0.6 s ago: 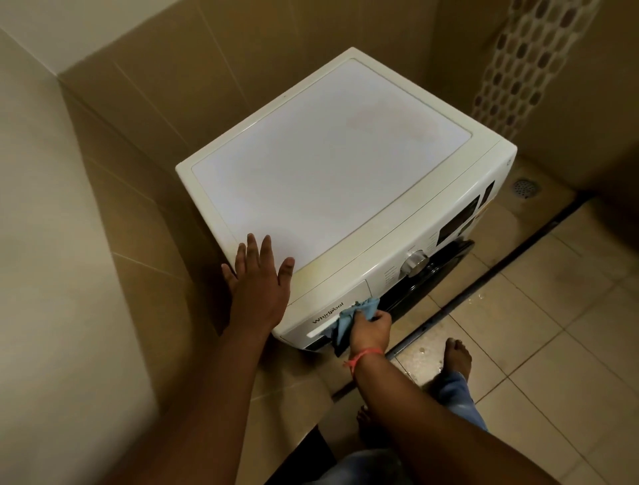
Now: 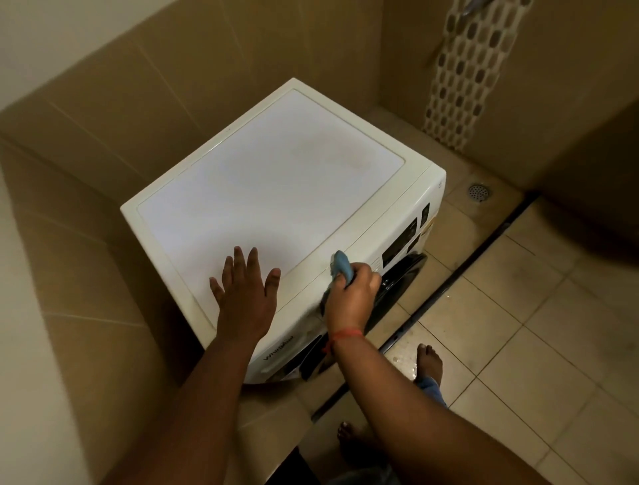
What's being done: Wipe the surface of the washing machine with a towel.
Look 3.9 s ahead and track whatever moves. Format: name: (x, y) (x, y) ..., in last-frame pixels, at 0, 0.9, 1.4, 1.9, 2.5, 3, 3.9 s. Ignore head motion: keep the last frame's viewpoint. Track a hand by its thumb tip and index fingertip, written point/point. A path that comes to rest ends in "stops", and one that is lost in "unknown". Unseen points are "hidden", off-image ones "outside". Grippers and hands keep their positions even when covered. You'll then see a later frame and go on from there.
small blue towel: (341, 269) (383, 274) (359, 244) (461, 283) outside outside outside
left hand: (274, 271)/(252, 250) (319, 248)/(294, 230) (332, 242)/(314, 224) (452, 255)/(454, 265) outside outside outside
right hand: (341, 273)/(346, 268) (388, 270)/(390, 266) (367, 236)/(365, 223) (472, 276)/(477, 255) outside outside outside

